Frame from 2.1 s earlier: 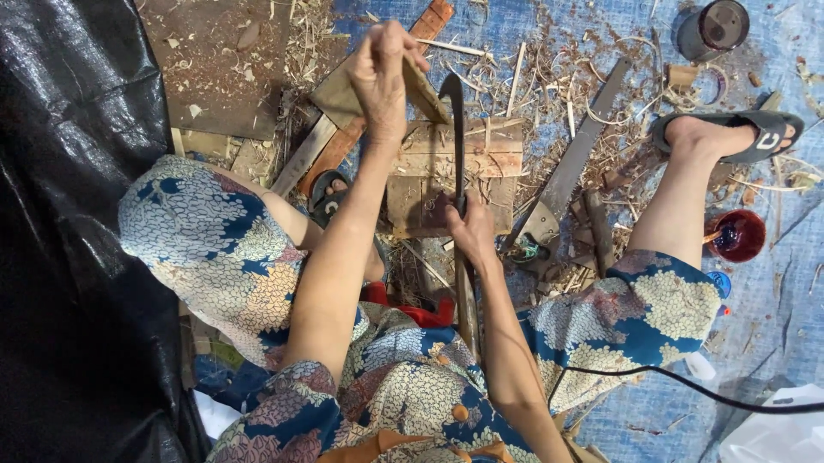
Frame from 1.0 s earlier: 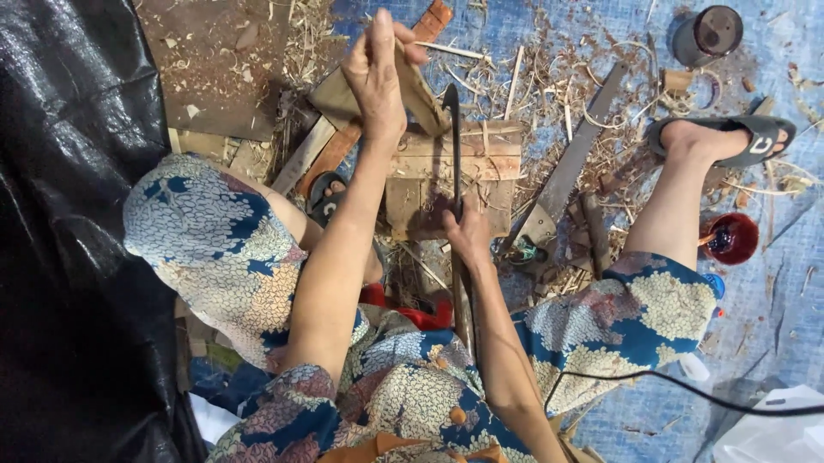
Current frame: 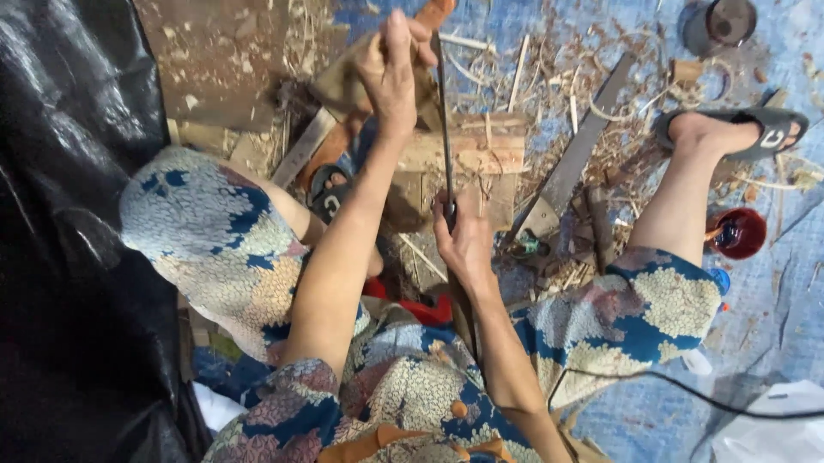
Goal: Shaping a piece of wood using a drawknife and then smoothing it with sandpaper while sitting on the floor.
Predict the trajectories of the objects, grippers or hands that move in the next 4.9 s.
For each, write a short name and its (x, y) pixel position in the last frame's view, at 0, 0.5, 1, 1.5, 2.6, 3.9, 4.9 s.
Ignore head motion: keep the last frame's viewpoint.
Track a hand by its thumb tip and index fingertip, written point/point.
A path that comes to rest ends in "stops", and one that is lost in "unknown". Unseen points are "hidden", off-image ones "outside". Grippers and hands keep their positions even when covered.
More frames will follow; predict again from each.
flat pale wooden slat: (420, 80) (419, 85) (412, 79) (433, 76) (427, 88) (429, 99) (429, 100)
long-handled hooked knife: (451, 201) (453, 199) (456, 202) (456, 199) (460, 201) (469, 203) (481, 212)
left hand: (402, 30)/(426, 34) (390, 25)/(417, 33) (369, 26)/(399, 33) (416, 31)/(436, 45) (405, 28)/(435, 48) (426, 71)/(425, 72) (435, 81)/(433, 86)
right hand: (439, 211)/(442, 199) (446, 207)/(451, 196) (452, 218)/(462, 199) (446, 212)/(448, 200) (448, 209)/(448, 202) (450, 222)/(448, 211) (458, 237)/(462, 223)

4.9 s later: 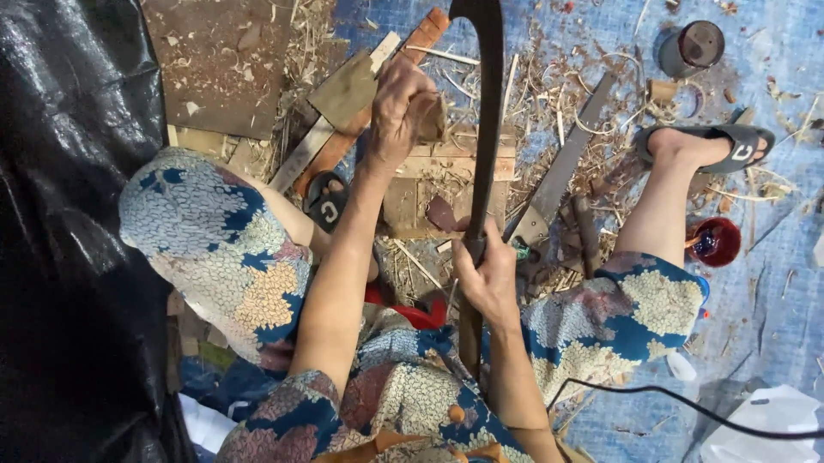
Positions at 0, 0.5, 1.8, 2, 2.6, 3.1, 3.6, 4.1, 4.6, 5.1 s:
long-handled hooked knife: (478, 221) (468, 215) (459, 216) (458, 212) (456, 217) (454, 215) (461, 209) (455, 210) stops
left hand: (435, 96)/(432, 101) (432, 99)/(434, 101) (422, 81)/(429, 77) (422, 81)/(429, 74) (413, 75)/(422, 72) (413, 73)/(433, 73) (436, 51)/(438, 51) (434, 52)/(435, 52) (402, 55)/(411, 44) (406, 51)/(415, 48)
right hand: (455, 245)/(458, 232) (447, 229)/(446, 217) (447, 229)/(451, 205) (447, 224)/(447, 215) (447, 225)/(445, 212) (444, 225)/(442, 208) (440, 215)/(444, 214) (443, 223)/(440, 225) stops

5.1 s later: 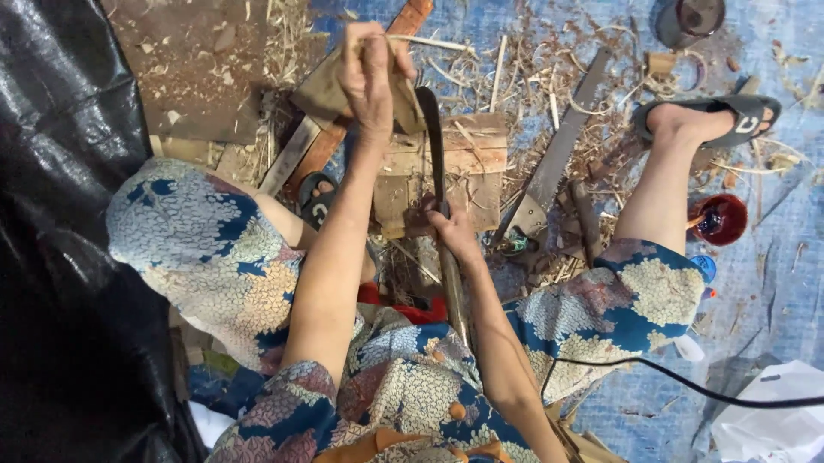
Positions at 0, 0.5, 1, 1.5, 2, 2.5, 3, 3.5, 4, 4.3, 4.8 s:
flat pale wooden slat: (400, 90) (363, 85) (350, 81) (372, 82) (383, 87) (340, 99) (353, 106) (426, 94) (473, 107) (474, 135) (441, 160)
long-handled hooked knife: (442, 206) (441, 206) (444, 203) (443, 201) (444, 203) (518, 190) (518, 227) stops
small reddish-brown sandpaper piece: (426, 206) (426, 206) (426, 206) (426, 206) (426, 206) (426, 206) (426, 206) (441, 195) (692, 73) (594, 154) (586, 160)
left hand: (377, 41)/(387, 37) (317, 35)/(328, 26) (355, 83)/(361, 82) (348, 79)/(399, 94) (395, 101)/(402, 102) (343, 105)/(345, 80) (356, 110)/(359, 84) (398, 105)/(433, 119) (455, 96)/(471, 138) (458, 121)/(471, 153) (420, 148)/(450, 169)
right hand: (431, 216)/(428, 213) (431, 207)/(426, 205) (436, 196)/(433, 212) (436, 194)/(431, 189) (435, 192)/(431, 182) (505, 179)/(514, 168) (483, 178)/(493, 170) (442, 195)/(450, 184) (600, 61)/(599, 45) (472, 159)/(477, 111) (465, 155)/(466, 132)

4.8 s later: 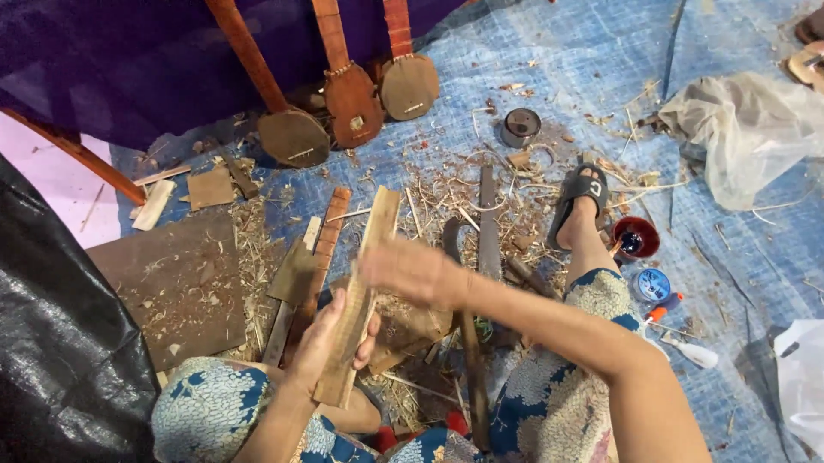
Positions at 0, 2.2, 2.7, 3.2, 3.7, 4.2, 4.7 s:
flat pale wooden slat: (358, 296) (359, 298) (363, 301) (357, 295) (361, 299) (361, 297) (373, 269)
small reddish-brown sandpaper piece: (364, 264) hidden hidden hidden (356, 239) (362, 235) (372, 215)
left hand: (336, 296)/(370, 299) (333, 297)/(378, 339) (342, 301)/(380, 324) (341, 284)/(371, 315) (349, 283)/(373, 298) (355, 288)/(370, 282) (357, 295)/(361, 275)
right hand: (373, 284)/(358, 270) (380, 280)/(353, 276) (377, 265)/(365, 235) (387, 238)/(360, 231) (392, 256)/(367, 232) (393, 244)/(371, 229) (407, 227)/(377, 208)

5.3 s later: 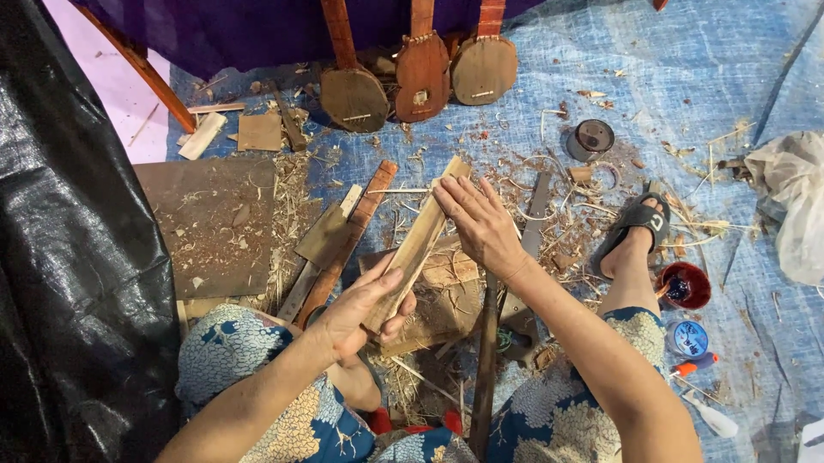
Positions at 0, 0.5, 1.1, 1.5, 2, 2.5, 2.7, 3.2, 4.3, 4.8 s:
flat pale wooden slat: (417, 244) (414, 238) (417, 231) (413, 221) (420, 215) (417, 212) (420, 199) (426, 231) (419, 203) (426, 209)
small reddish-brown sandpaper piece: (440, 188) (399, 240) (406, 229) (405, 234) (393, 236) (448, 170) (391, 240) (458, 148) (501, 167) (496, 167)
left hand: (397, 269)/(403, 249) (374, 252)/(408, 258) (360, 244)/(408, 249) (357, 238)/(407, 239) (362, 235)/(414, 243) (370, 247)/(405, 232) (366, 240)/(408, 245) (397, 266)/(413, 241) (393, 267)/(403, 235) (398, 269)/(409, 239)
right hand: (458, 213)/(434, 186) (427, 258)/(394, 240) (415, 254)/(397, 231) (429, 235)/(403, 222) (404, 262)/(392, 233) (438, 198)/(429, 175) (397, 259)/(387, 238) (452, 170)/(440, 153) (516, 152)/(524, 167) (512, 150)/(499, 157)

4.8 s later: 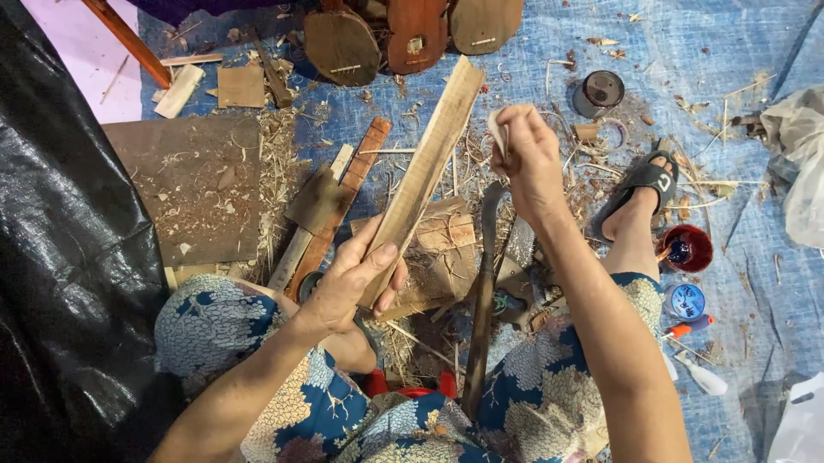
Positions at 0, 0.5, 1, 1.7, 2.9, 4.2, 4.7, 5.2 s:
flat pale wooden slat: (421, 180) (432, 188) (430, 195) (421, 186) (415, 200) (445, 200) (444, 197) (454, 206)
small reddish-brown sandpaper piece: (498, 134) (471, 170) (466, 165) (441, 173) (424, 176) (469, 147) (462, 150) (491, 139)
left hand: (391, 246)/(403, 212) (405, 255)/(413, 217) (401, 259)/(409, 220) (403, 251)/(404, 212) (376, 227)/(410, 217) (411, 262)/(421, 233) (413, 263)/(423, 232) (417, 272)/(428, 240)
right hand: (517, 114)/(502, 122) (473, 138)/(474, 150) (462, 138)/(473, 153) (437, 169)/(443, 171) (422, 173)/(433, 162) (475, 147)/(467, 150) (473, 146)/(466, 147) (503, 128)/(494, 127)

